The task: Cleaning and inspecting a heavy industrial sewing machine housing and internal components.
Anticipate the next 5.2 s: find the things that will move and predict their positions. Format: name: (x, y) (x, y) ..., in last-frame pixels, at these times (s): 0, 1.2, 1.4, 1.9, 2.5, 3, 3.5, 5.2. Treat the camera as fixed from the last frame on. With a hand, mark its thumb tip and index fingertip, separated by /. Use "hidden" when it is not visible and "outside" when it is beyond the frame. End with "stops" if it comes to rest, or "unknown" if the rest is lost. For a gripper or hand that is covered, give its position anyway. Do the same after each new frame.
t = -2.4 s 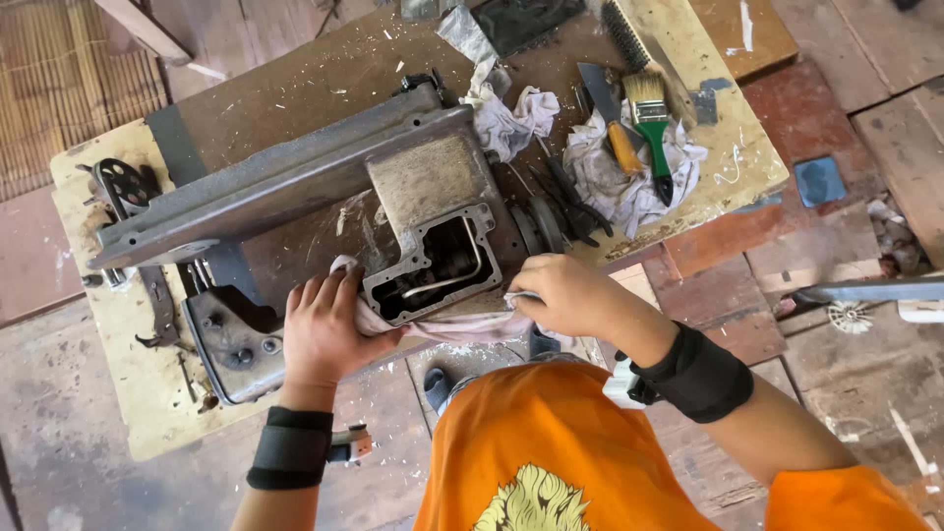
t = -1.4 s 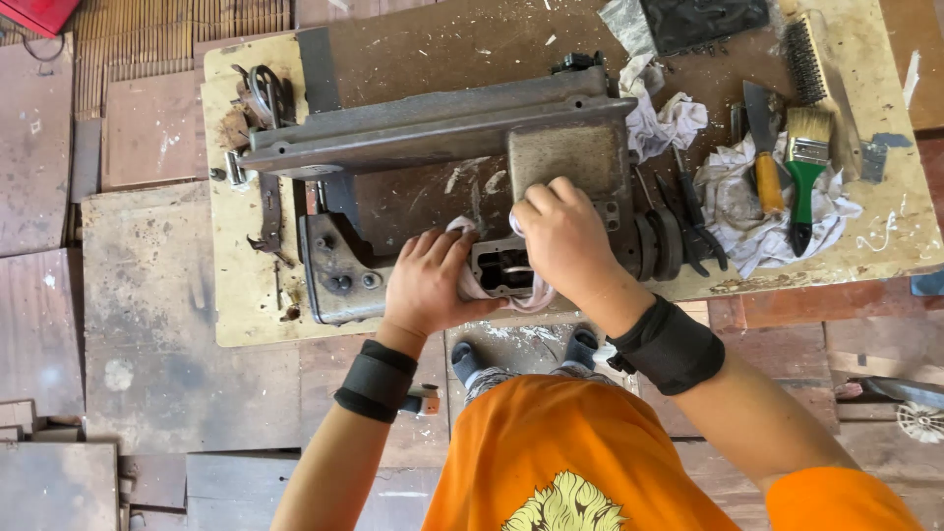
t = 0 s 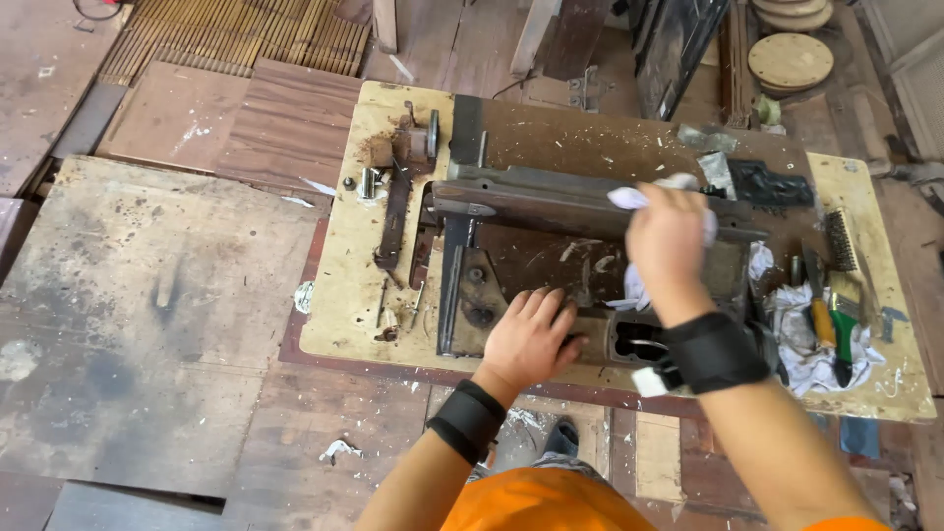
long white cloth rag: (649, 236) (793, 337) (791, 416) (850, 441) (635, 369) (646, 353) (757, 392) hidden
left hand: (581, 342)/(572, 306) (600, 335)/(563, 312) (602, 316)/(550, 302) (611, 299)/(567, 299) (604, 292)/(568, 295) (604, 288)/(570, 296) (601, 291)/(567, 298) (604, 292)/(570, 305)
right hand: (647, 210)/(643, 189) outside outside (866, 446)/(887, 443) (659, 361)/(665, 350) (656, 356)/(657, 344) (770, 370)/(777, 368) unknown

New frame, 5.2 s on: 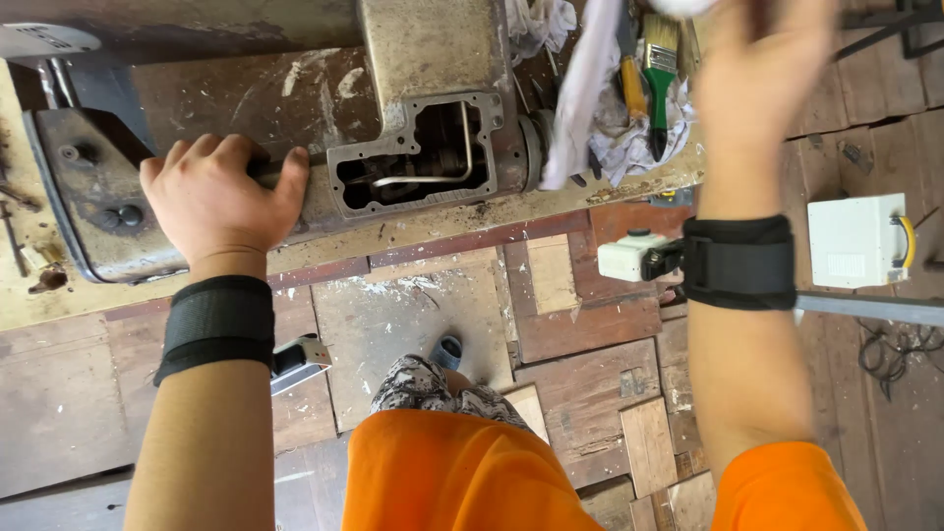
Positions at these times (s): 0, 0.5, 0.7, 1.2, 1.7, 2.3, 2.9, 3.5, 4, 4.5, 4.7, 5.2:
black-handled screwdriver: hidden (579, 112) (580, 116) (699, 80) (485, 120) (484, 125) (487, 110) (468, 115) (492, 129) (485, 140) stops
left hand: (290, 146)/(257, 178) (288, 142)/(256, 172) (287, 142)/(250, 167) (286, 158)/(250, 172) (293, 174)/(264, 203) (294, 177)/(265, 207) (290, 171)/(262, 205) stops

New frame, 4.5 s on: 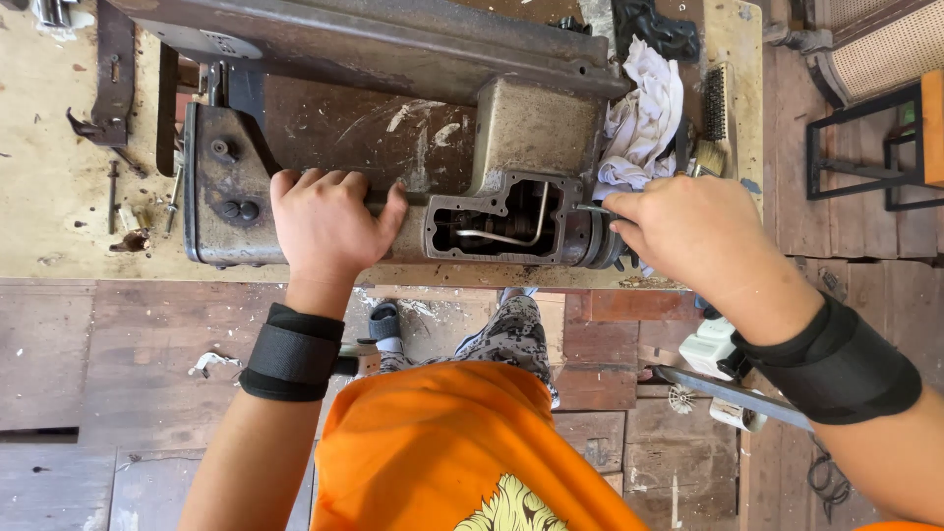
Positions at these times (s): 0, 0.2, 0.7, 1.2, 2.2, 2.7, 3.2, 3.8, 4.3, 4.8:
black-handled screwdriver: (602, 209) (599, 209) (600, 210) (600, 214) (593, 209) (605, 211) (686, 189) (621, 246) (643, 307) (674, 260)
left hand: (396, 183)/(359, 206) (397, 183)/(359, 206) (400, 182)/(361, 207) (400, 179)/(364, 200) (400, 181)/(360, 207) (404, 180)/(363, 207) (398, 179)/(360, 197) (401, 176)/(367, 186) (385, 187)/(351, 193) (382, 190)/(351, 203)
right hand: (617, 231)/(611, 206) (615, 231)/(611, 212) (610, 234)/(613, 220) (611, 229)/(618, 224) (624, 225)/(635, 221) (612, 229)/(650, 226) (660, 207)/(677, 196) (613, 248)/(627, 256) (622, 310)/(627, 314) (654, 270)/(668, 264)

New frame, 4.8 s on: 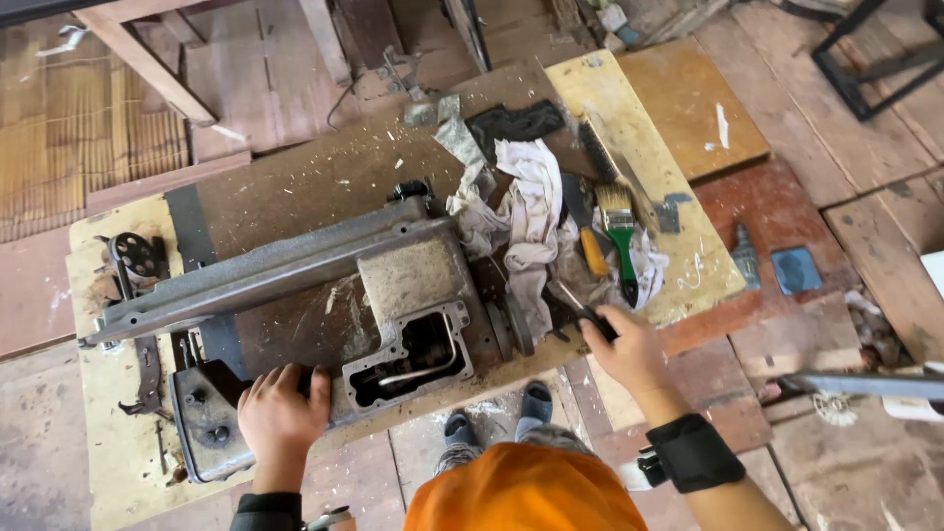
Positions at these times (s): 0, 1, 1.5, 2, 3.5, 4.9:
black-handled screwdriver: (587, 311) (548, 291) stops
putty knife with yellow handle: (586, 232) (586, 232) (569, 225) (549, 197) stops
dark gray sanding pad: hidden hidden hidden (583, 260) (358, 391) (350, 385)
left hand: (317, 367)/(304, 383) (301, 374)/(290, 378) (295, 377)/(289, 389) (306, 377)/(293, 381) (359, 412)/(353, 353) (368, 410)/(333, 345)
right hand: (585, 323)/(597, 312) (563, 302)/(565, 299) (578, 282)/(577, 273) (581, 274)/(577, 244) (377, 380)/(369, 352) (360, 370)/(351, 345)

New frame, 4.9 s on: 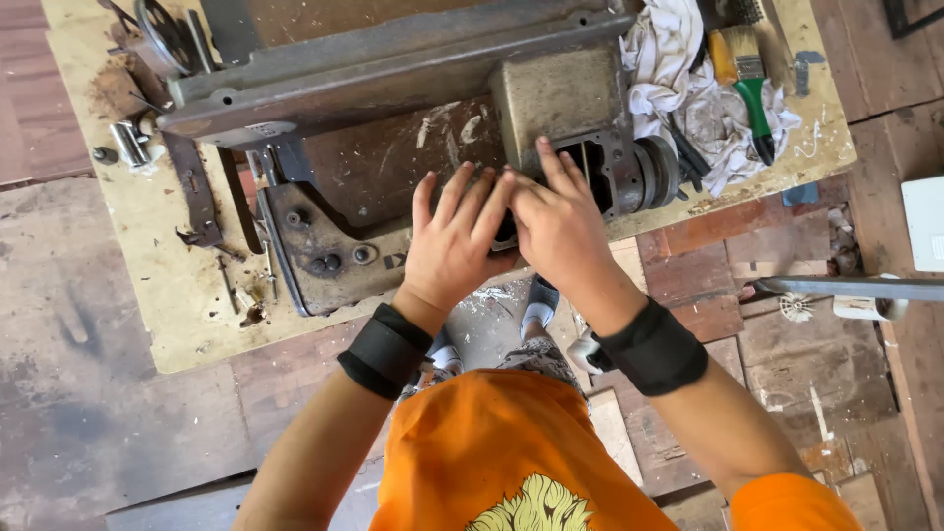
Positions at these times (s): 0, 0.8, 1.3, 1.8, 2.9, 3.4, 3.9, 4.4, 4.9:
dark gray sanding pad: (509, 224) (506, 209) (502, 200) (499, 191) (501, 204) (498, 205) (499, 204) stops
left hand: (525, 253)/(507, 172) (502, 261)/(460, 187) (503, 253)/(458, 181) stops
right hand: (517, 209)/(507, 179) (514, 192)/(497, 168) (512, 177)/(497, 158) (513, 179)/(504, 161) (506, 185)/(494, 159) (504, 187)/(493, 159) (511, 188)/(497, 159) stops

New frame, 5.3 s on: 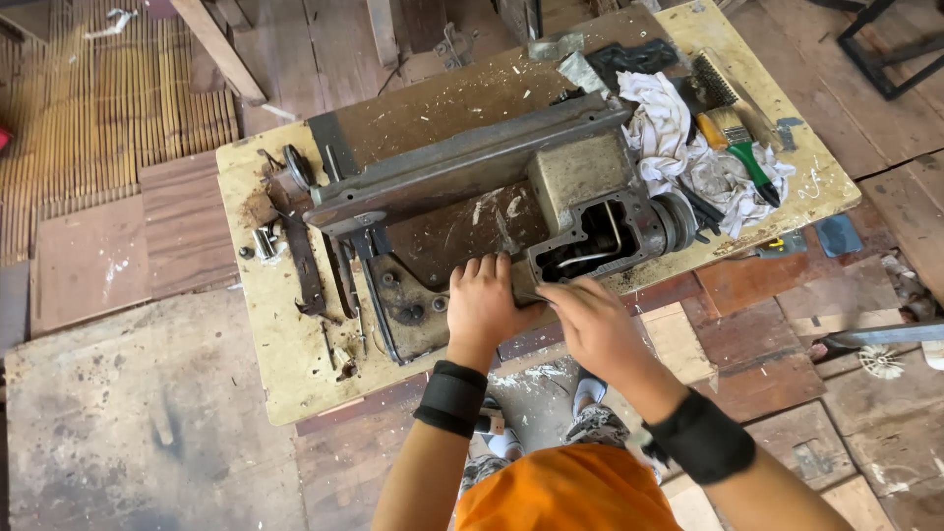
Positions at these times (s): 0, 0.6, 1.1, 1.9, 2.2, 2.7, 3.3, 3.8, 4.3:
dark gray sanding pad: (552, 292) (675, 284) (678, 281) (573, 273) (575, 278) (578, 275) (650, 254) (647, 236) (645, 245)
left hand: (542, 306)/(502, 255) (586, 283)/(564, 230) (554, 277)/(531, 229) (536, 282)/(505, 239) (537, 280)/(504, 235) (535, 280)/(500, 233) (536, 278)/(497, 233) (539, 281)/(494, 239) (529, 285)/(496, 244)
right hand: (559, 305)/(546, 283) (692, 281)/(685, 272) (673, 276)/(678, 271) (566, 268)/(571, 275) (575, 266)/(576, 273) (577, 264)/(583, 272) (640, 246)/(640, 258) (646, 237)/(651, 228) (638, 240)/(637, 231)

